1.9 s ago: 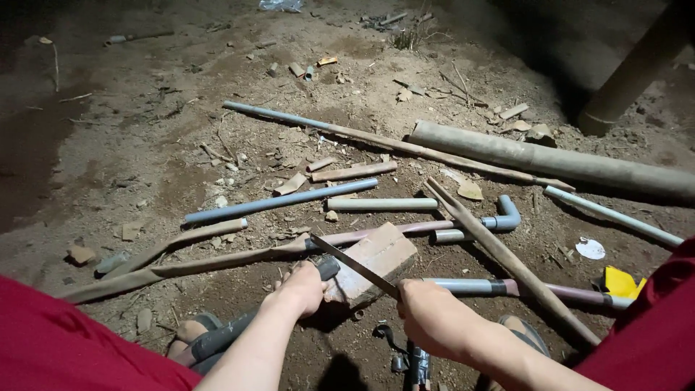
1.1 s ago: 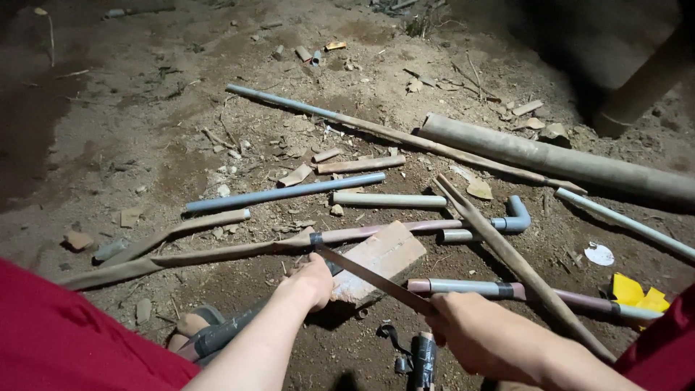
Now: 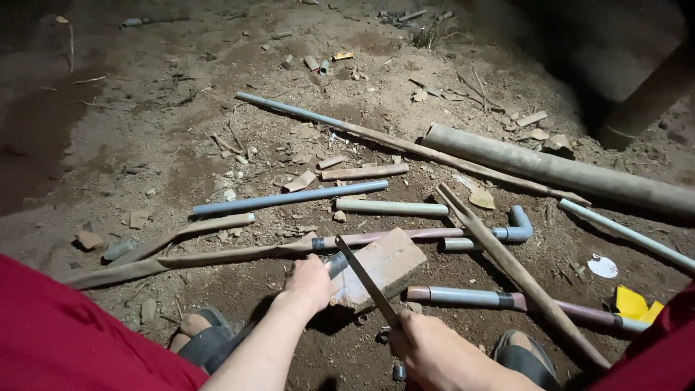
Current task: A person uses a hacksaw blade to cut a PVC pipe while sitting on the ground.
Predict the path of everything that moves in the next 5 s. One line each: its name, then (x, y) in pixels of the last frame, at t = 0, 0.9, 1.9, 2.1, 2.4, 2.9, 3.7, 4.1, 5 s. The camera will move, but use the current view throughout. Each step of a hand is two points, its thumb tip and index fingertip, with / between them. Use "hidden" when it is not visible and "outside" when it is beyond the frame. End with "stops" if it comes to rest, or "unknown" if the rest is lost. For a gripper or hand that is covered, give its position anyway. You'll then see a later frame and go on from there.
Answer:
hacksaw blade with dark handle: (375, 292) (362, 269) (361, 274) (373, 283) (369, 281) (359, 268) (364, 282) (371, 280) (375, 277)
dark gray PVC pipe with pinkish extension: (245, 331) (251, 327) (328, 262) (332, 263) (329, 263) (333, 265) (329, 262) stops
left hand: (335, 284)/(320, 274) (334, 268)/(322, 277) (326, 265)/(323, 285) (325, 273)/(325, 293) (328, 265)/(322, 294) (332, 263)/(328, 289) (329, 265)/(325, 275) (330, 266)/(326, 273) (326, 268)/(327, 285)
right hand: (395, 339)/(399, 347) (381, 305)/(396, 318) (381, 311)/(393, 315) (403, 328)/(417, 311) (393, 320)/(405, 328) (387, 301)/(393, 305) (391, 320)/(392, 323) (401, 325)/(408, 323) (415, 323)/(415, 320)

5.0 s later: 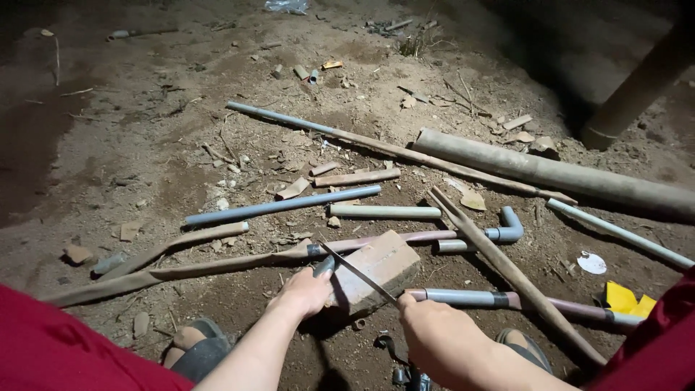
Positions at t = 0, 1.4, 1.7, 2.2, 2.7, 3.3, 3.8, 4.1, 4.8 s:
hacksaw blade with dark handle: (371, 282) (362, 269) (361, 275) (363, 274) (362, 276) (364, 281) (365, 278) (369, 284) (358, 271)
dark gray PVC pipe with pinkish extension: (324, 266) (334, 267) (333, 267) (335, 270) (259, 333) (254, 336) stops
left hand: (323, 275)/(324, 292) (335, 275)/(328, 285) (332, 274)/(327, 285) (333, 279)/(334, 295) stops
right hand: (413, 326)/(413, 324) (386, 301)/(393, 303) (388, 316)/(394, 313) (391, 312)/(402, 321) (385, 310)/(399, 314) (401, 323)/(411, 326) (389, 316)/(407, 326) (389, 327)/(406, 333) (385, 295)/(397, 289)

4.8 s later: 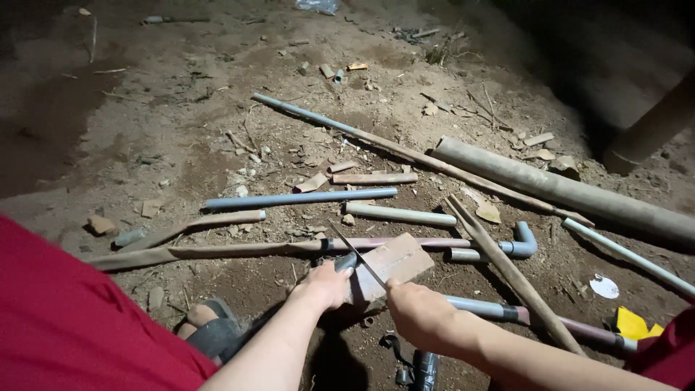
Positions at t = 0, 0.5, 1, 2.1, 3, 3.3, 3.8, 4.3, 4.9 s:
hacksaw blade with dark handle: (369, 268) (381, 215) hidden (458, 136) (430, 153) (441, 129) (419, 125) (429, 135) (453, 134)
dark gray PVC pipe with pinkish extension: (258, 324) (339, 203) (278, 274) (288, 250) (293, 224) (288, 233) (293, 232) (290, 233) (312, 237)
left hand: (344, 276)/(335, 282) (336, 184)/(333, 231) (323, 170)/(335, 210) (400, 156)/(387, 203) (338, 149)/(342, 149) (330, 154)/(330, 153) (344, 167)/(338, 156) (330, 163)/(332, 151) (350, 175)/(349, 174)
right hand: (393, 294)/(406, 289) (417, 237)/(424, 264) (411, 240)/(403, 236) (443, 166)/(439, 186) (453, 208)/(424, 219) (455, 197)/(429, 182) (457, 198)/(432, 144) (466, 199)/(429, 147) (481, 207)/(448, 160)

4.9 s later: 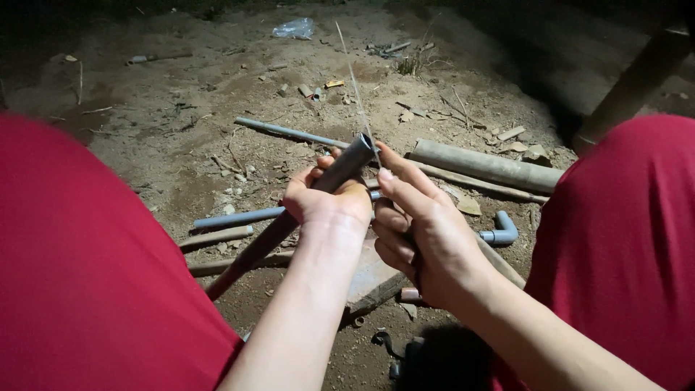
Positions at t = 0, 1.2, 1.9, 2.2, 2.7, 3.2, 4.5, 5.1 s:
hacksaw blade with dark handle: (366, 122) (369, 107) (343, 109) (349, 109) (362, 114) (365, 122) (357, 136) (321, 125)
dark gray PVC pipe with pinkish extension: (278, 230) (291, 234) (279, 229) (284, 231) (288, 235) (296, 233) (296, 158) (262, 187)
left hand: (307, 172)/(307, 171) (322, 158)/(337, 153) (299, 153)/(323, 155) (308, 164)/(325, 159) (311, 161)/(326, 164) (320, 169)/(333, 173) (297, 143)/(315, 155) (296, 153)/(313, 162)
right hand: (390, 177)/(373, 145) (383, 176)/(389, 136) (367, 172)/(374, 123) (375, 166)/(369, 127) (390, 158)/(368, 127) (396, 162)/(379, 142) (373, 154)/(346, 156) (349, 176)/(336, 137)

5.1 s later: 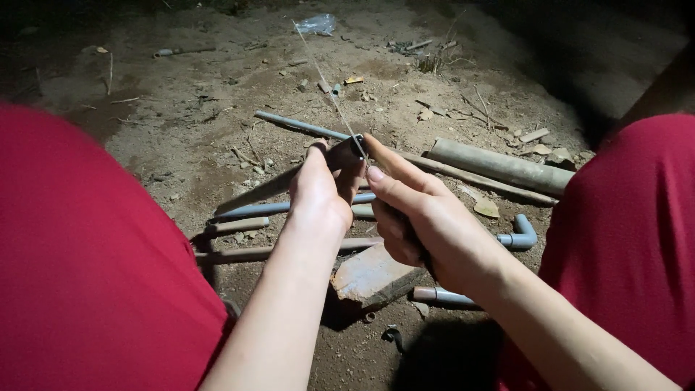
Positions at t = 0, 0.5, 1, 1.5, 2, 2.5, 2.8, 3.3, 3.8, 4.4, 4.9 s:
hacksaw blade with dark handle: (346, 123) (331, 128) (353, 115) (363, 155) (354, 136) (362, 131) (381, 115) (415, 109) (419, 99) (407, 99) (374, 164)
dark gray PVC pipe with pinkish extension: (282, 182) (282, 194) (292, 200) (257, 178) (263, 196) (247, 186) (254, 163) (232, 84) (230, 121) (231, 124) (247, 194)
left hand: (317, 150)/(333, 160) (312, 136)/(330, 149) (327, 147)/(345, 163) (312, 145)/(315, 157) (317, 157)/(311, 181) (315, 151)/(299, 173) (304, 133)/(315, 139) (331, 108)/(312, 87) (331, 113)/(317, 93) (334, 118)/(316, 100) (329, 172)/(310, 175)
right hand: (374, 174)/(359, 135) (365, 183)/(349, 139) (383, 171)/(361, 145) (376, 174)/(360, 143) (380, 184)/(360, 154) (396, 169)/(375, 173) (415, 146)/(373, 129) (442, 129)/(443, 158) (452, 121)/(410, 108) (440, 127)/(433, 161) (387, 181)/(381, 163)

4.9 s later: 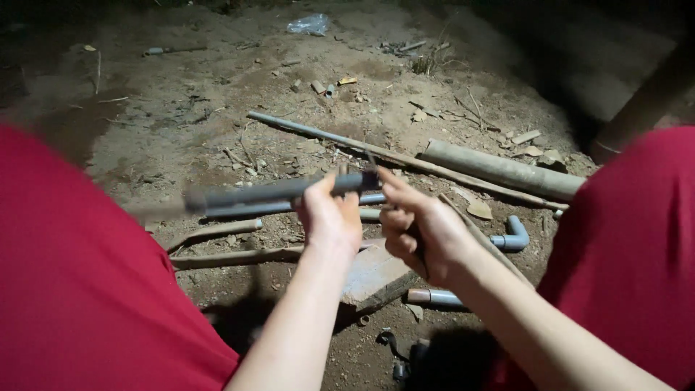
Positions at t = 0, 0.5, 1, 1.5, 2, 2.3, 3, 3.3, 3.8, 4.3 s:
hacksaw blade with dark handle: (375, 166) (371, 251) (360, 251) (373, 262) (375, 268) (374, 257) (368, 269) (376, 267) (374, 273) (383, 283)
dark gray PVC pipe with pinkish extension: (244, 195) (273, 301) (259, 301) (249, 312) (252, 323) (252, 325) (260, 322) (259, 323) (332, 260) (337, 261)
left hand: (328, 173)/(309, 176) (334, 264)/(324, 276) (315, 250)/(320, 258) (329, 278)/(315, 273) (329, 278)/(318, 279) (331, 277)/(318, 280) (330, 278)/(322, 277) (322, 281)/(323, 278) (331, 269)/(330, 285) (333, 272)/(329, 289)
right hand: (389, 183)/(382, 165) (387, 256)/(372, 245) (372, 266)/(366, 253) (393, 286)/(403, 296) (407, 301)/(411, 291) (408, 295)/(416, 293) (401, 309)/(416, 313) (433, 322)/(444, 293) (413, 318)/(420, 312) (417, 322)/(421, 312)

